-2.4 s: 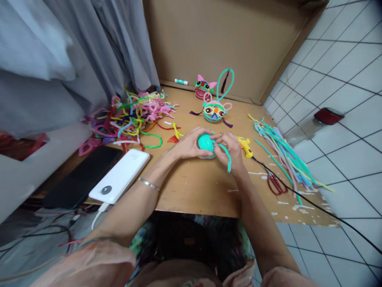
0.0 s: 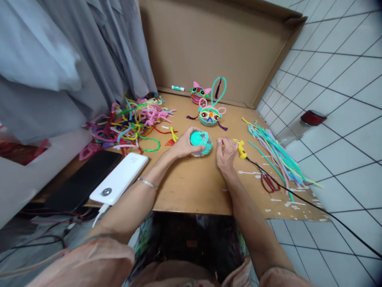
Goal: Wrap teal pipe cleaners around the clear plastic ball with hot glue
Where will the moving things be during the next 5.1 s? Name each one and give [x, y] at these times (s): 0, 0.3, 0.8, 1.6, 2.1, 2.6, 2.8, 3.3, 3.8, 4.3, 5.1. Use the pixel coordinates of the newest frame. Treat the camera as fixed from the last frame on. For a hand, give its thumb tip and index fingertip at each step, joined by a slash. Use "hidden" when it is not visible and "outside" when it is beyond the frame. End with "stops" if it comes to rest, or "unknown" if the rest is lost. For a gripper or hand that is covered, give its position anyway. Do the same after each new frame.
clear plastic ball wrapped with teal pipe cleaners: [201, 143] [201, 142] [201, 143] [201, 144] [205, 147] [204, 146] [203, 148] [204, 151] [202, 149] [201, 148] [204, 152]
left hand: [204, 148]/[199, 132] [205, 149]/[200, 133] [205, 150]/[201, 133] [205, 150]/[201, 134] [207, 155]/[208, 139] [206, 154]/[208, 138] [206, 155]/[208, 138] [207, 159]/[210, 141] [204, 154]/[205, 138] [204, 152]/[204, 137] [205, 159]/[210, 142]
right hand: [220, 139]/[216, 145] [220, 139]/[216, 145] [222, 138]/[218, 144] [218, 140]/[216, 142] [209, 141]/[216, 148] [210, 141]/[210, 145] [210, 141]/[210, 144] [211, 141]/[210, 145] [217, 137]/[211, 134] [211, 140]/[210, 139] [211, 140]/[210, 143]

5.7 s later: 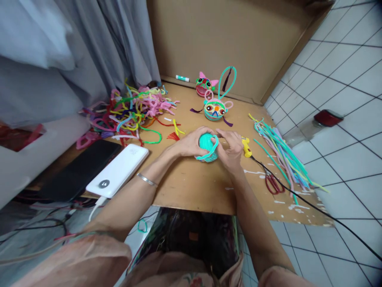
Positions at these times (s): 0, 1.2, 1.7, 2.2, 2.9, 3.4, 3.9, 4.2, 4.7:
clear plastic ball wrapped with teal pipe cleaners: [208, 147] [207, 146] [203, 140] stops
left hand: [210, 154]/[214, 137] [209, 153]/[212, 136] [204, 142]/[206, 128] [204, 142]/[207, 128] [206, 141]/[204, 128] stops
right hand: [216, 139]/[213, 132] [214, 139]/[210, 135] [212, 143]/[222, 124] [201, 148]/[217, 124] [199, 148]/[216, 124] [207, 139]/[216, 125] stops

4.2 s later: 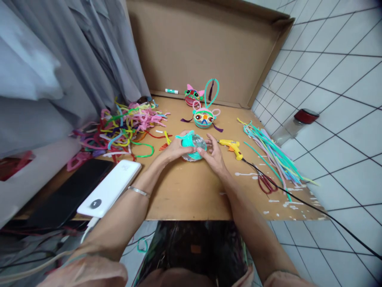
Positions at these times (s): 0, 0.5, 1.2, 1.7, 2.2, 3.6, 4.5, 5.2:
yellow hot glue gun: [232, 146] [232, 146] [232, 146] [232, 146] [231, 145] [214, 123] stops
right hand: [197, 148]/[206, 134] [199, 147]/[205, 134] [202, 144]/[205, 136] [222, 138]/[218, 143] [227, 146]/[235, 147] [215, 133]/[218, 126] stops

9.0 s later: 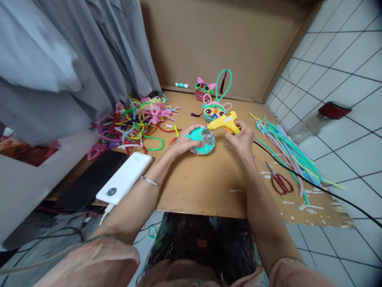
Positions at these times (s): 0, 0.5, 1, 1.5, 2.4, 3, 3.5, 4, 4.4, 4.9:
yellow hot glue gun: [226, 121] [225, 121] [226, 122] [235, 121] [239, 141] stops
right hand: [227, 132]/[230, 126] [228, 132]/[229, 127] [228, 133]/[230, 127] [232, 130]/[234, 129] [209, 134]/[210, 124] [212, 133]/[209, 134] [210, 134]/[206, 136] stops

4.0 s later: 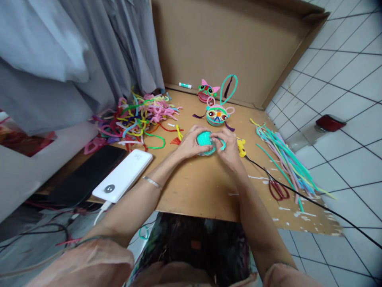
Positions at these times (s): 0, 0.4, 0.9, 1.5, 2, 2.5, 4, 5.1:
right hand: [212, 138]/[207, 140] [212, 138]/[207, 140] [211, 138]/[207, 140] [211, 137]/[206, 139] [211, 137]/[206, 139] [212, 136]/[207, 138] [213, 137]/[210, 138] [217, 135]/[215, 131]

